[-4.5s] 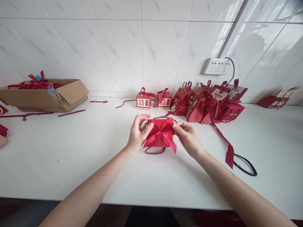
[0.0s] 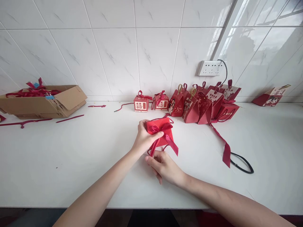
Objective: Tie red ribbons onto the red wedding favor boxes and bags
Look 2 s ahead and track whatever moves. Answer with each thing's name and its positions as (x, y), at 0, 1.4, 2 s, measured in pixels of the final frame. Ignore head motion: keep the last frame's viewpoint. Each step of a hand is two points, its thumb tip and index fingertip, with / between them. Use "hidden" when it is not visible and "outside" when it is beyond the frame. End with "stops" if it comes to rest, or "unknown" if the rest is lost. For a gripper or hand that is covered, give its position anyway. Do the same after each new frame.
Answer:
left hand: (162, 132)/(150, 123) (163, 134)/(151, 122) (155, 130)/(152, 131)
right hand: (145, 157)/(154, 167) (172, 127)/(172, 129) (172, 127)/(170, 126)

